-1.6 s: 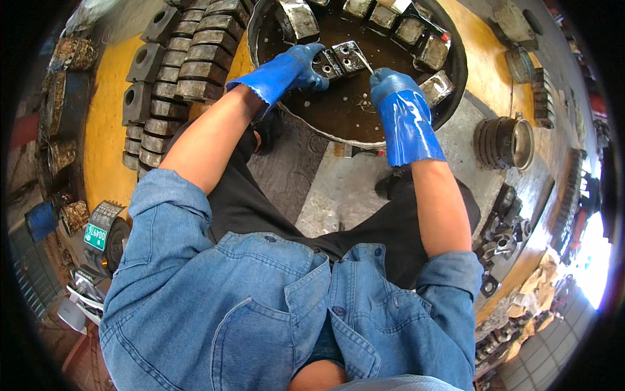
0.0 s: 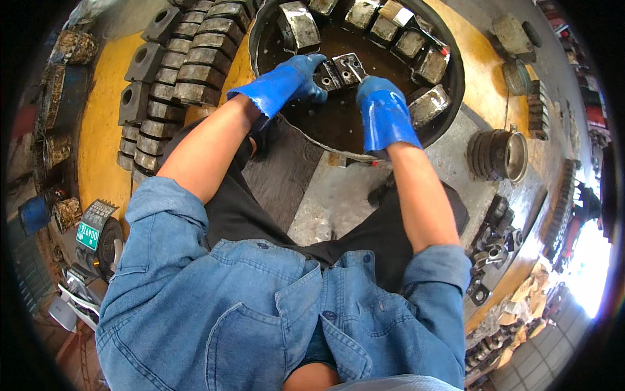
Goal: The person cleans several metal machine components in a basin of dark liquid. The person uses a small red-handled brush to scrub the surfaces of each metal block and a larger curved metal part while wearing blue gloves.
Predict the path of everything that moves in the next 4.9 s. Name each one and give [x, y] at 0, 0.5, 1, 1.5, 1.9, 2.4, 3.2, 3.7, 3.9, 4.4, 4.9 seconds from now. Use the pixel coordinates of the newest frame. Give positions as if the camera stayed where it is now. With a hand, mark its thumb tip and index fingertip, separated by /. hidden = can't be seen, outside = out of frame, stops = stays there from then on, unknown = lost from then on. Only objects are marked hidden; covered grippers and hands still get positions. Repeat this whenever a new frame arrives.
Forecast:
bent metal rod: [355, 74] [360, 71] [362, 65] [373, 68] [366, 69] [340, 74] [339, 72] [336, 77] [337, 77] [338, 81] hidden
left hand: [322, 95]/[322, 58] [319, 96]/[321, 60] [319, 96]/[321, 59] [319, 97]/[320, 57] [320, 94]/[322, 57] [319, 95]/[306, 62] [317, 95]/[310, 57] [323, 97]/[314, 61] [324, 99]/[318, 61] [320, 94]/[320, 61] [326, 95]/[322, 64]
right hand: [365, 90]/[367, 90] [364, 87]/[366, 90] [368, 85]/[372, 88] [376, 88]/[378, 91] [372, 93]/[375, 90] [342, 90]/[344, 96] [343, 91]/[345, 95] [339, 99]/[338, 107] [337, 97]/[337, 103] [338, 96]/[337, 108] [424, 88]/[421, 95]

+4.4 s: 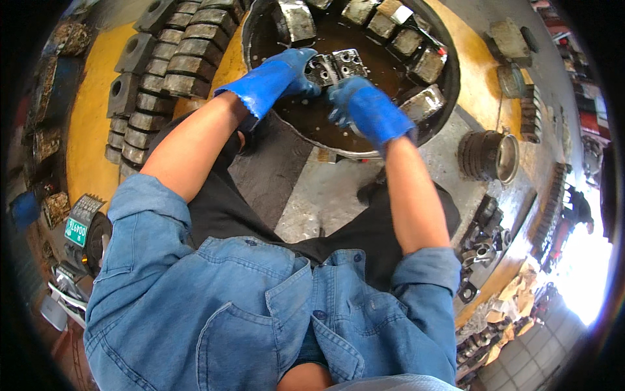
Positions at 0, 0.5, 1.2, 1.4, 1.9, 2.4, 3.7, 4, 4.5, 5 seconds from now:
red-handled brush: [414, 24] [414, 24] [414, 24] [414, 24] [413, 23] [391, 70] [366, 58] [380, 36] [418, 36] [418, 47]
left hand: [313, 89]/[315, 56] [320, 91]/[317, 59] [326, 88]/[324, 53] [331, 87]/[328, 51] [331, 88]/[322, 55] [330, 85]/[323, 54] [323, 80]/[329, 48] [322, 80]/[328, 46] [311, 81]/[314, 51] [307, 83]/[309, 49]
right hand: [332, 91]/[331, 104] [420, 88]/[417, 94] [468, 101]/[469, 103] [470, 91]/[471, 96] [424, 44]/[437, 41] [412, 91]/[417, 80] [383, 50]/[390, 51] [399, 45]/[405, 37] [429, 48]/[430, 47] [466, 66]/[479, 68]

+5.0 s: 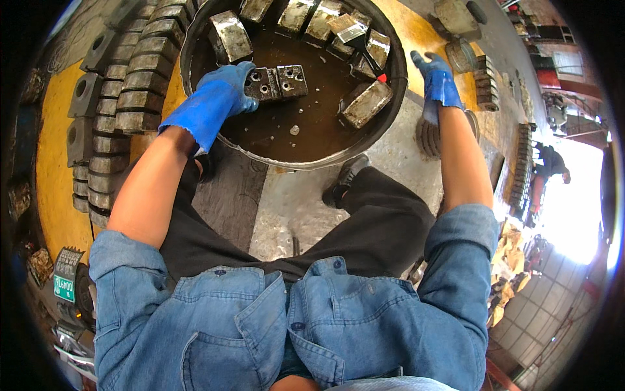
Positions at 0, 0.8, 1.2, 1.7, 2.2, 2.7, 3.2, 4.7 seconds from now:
metal block with bolt holes: [274, 83] [270, 82] [244, 77] [258, 76] [276, 75] [280, 67] [278, 78] [286, 77]
bent metal rod: hidden [445, 49] [317, 93] [291, 96] [291, 95] [289, 81] [300, 85] [304, 83]
left hand: [248, 102]/[246, 66] [269, 87]/[260, 46] [274, 89]/[270, 93] [239, 99]/[231, 62] [261, 101]/[250, 75] [264, 94]/[256, 72] [260, 98]/[255, 74] [267, 94]/[265, 67]
right hand: [410, 52]/[424, 51] [451, 63]/[438, 70] [346, 122]/[336, 117] [304, 121]/[297, 115] [298, 112]/[303, 114] [299, 105]/[304, 103] [303, 105]/[306, 105] [306, 99]/[311, 102]

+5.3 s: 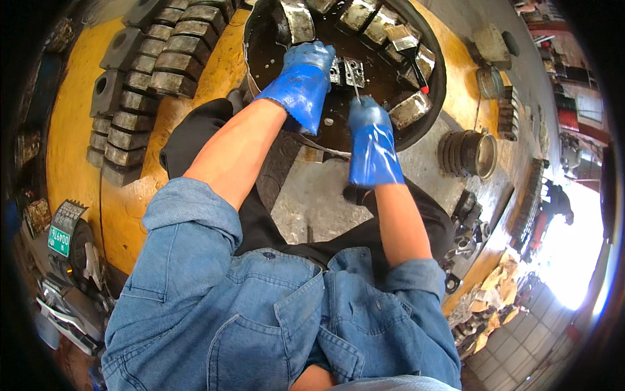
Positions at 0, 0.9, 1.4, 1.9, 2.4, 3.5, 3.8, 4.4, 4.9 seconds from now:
metal block with bolt holes: [344, 73] [342, 64] [342, 63] [339, 63] [336, 58] [352, 70] [352, 70] [345, 68] [354, 69]
bent metal rod: [354, 84] [358, 86] [356, 71] [361, 86] hidden [436, 96] [436, 96] [440, 102] [440, 102]
left hand: [321, 78]/[325, 56] [319, 72]/[319, 52] [320, 75]/[319, 54] [319, 76]/[317, 53] [313, 74]/[311, 51] [329, 78]/[341, 50] [334, 80]/[346, 46] [335, 81]/[337, 36] [349, 81]/[337, 51]
right hand: [355, 98]/[357, 102] [358, 104]/[358, 111] [354, 90]/[347, 100] [356, 96]/[348, 109] [428, 104]/[423, 112] [449, 102]/[448, 101] [439, 104]/[440, 100] [316, 104]/[323, 98] [327, 88]/[318, 89]

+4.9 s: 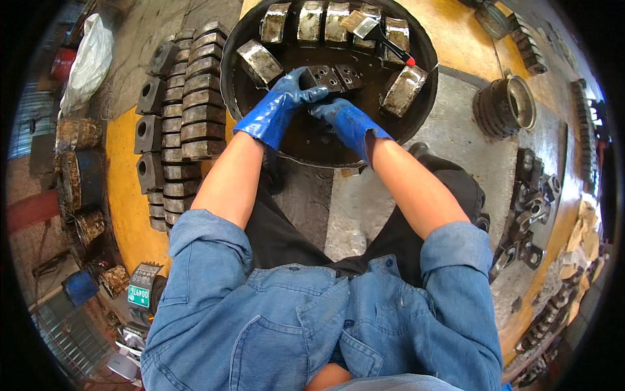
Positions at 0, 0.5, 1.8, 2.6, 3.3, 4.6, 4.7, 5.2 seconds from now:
metal block with bolt holes: [332, 79] [323, 81] [326, 96] [333, 115] [322, 105] [251, 36] [245, 38] [241, 27]
left hand: [329, 94]/[312, 69] [310, 94]/[307, 91] [328, 92]/[328, 96] [329, 77]/[339, 88] [310, 79]/[320, 89] [221, 22]/[214, 27] [221, 23]/[211, 28] [235, 28]/[218, 22]
right hand: [312, 110]/[310, 113] [310, 113]/[304, 118] [336, 105]/[331, 108] [341, 92]/[330, 91] [328, 101]/[327, 107] [253, 40]/[262, 37] [256, 38]/[262, 36] [250, 35]/[242, 34]

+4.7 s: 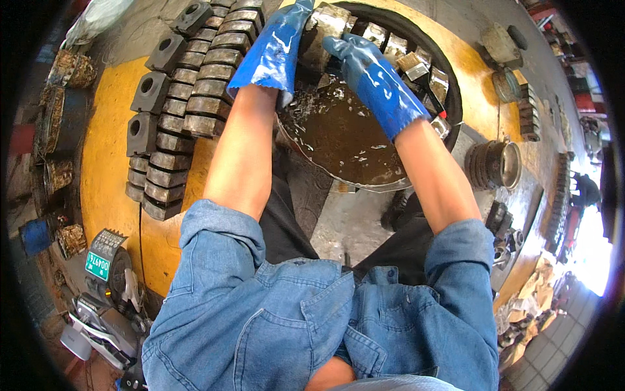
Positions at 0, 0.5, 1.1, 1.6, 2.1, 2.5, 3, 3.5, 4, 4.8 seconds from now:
metal block with bolt holes: [323, 37] [328, 26] [332, 32] [332, 36] [331, 37] [330, 37] [325, 36] [333, 36] [334, 34] [339, 36]
red-handled brush: [424, 82] [424, 82] [422, 74] [424, 80] [391, 118] [355, 100] [358, 105] [375, 103] [357, 75] [369, 69]
left hand: [316, 13]/[292, 10] [333, 28]/[305, 9] [320, 57]/[312, 12] [317, 60]/[318, 14] [324, 52]/[308, 13] [332, 50]/[308, 11] [326, 46]/[305, 12] [332, 53]/[313, 14] [334, 53]/[320, 17] [344, 52]/[335, 23]
right hand: [334, 43]/[333, 41] [331, 38]/[320, 32] [413, 76]/[431, 75] [439, 106]/[442, 105] [399, 121]/[399, 113] [362, 123]/[357, 112] [355, 111]/[358, 108] [369, 96]/[366, 93] [345, 78]/[341, 67] [371, 66]/[368, 56]

